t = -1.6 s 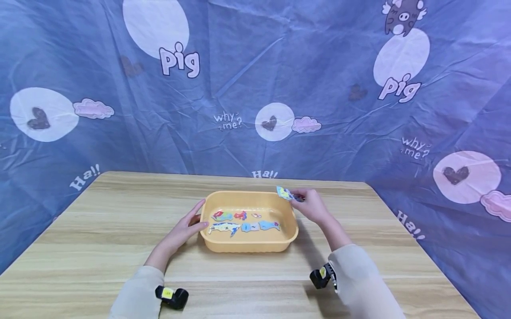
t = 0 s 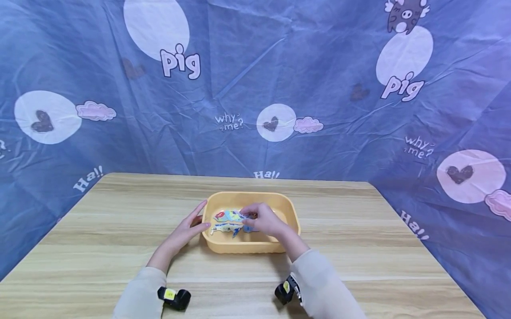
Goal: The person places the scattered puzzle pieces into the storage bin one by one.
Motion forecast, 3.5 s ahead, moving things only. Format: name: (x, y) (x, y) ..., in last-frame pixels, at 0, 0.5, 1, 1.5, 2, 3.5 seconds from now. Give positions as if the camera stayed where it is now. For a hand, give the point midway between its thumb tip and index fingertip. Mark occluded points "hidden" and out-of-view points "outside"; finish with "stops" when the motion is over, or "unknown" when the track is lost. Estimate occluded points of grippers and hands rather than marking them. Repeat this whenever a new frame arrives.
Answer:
blue and yellow puzzle piece: (234, 215) (228, 225) (224, 233) (222, 238) (225, 239) (226, 239)
right hand: (245, 220) (238, 229) (236, 236) (232, 241) (232, 242) (265, 216)

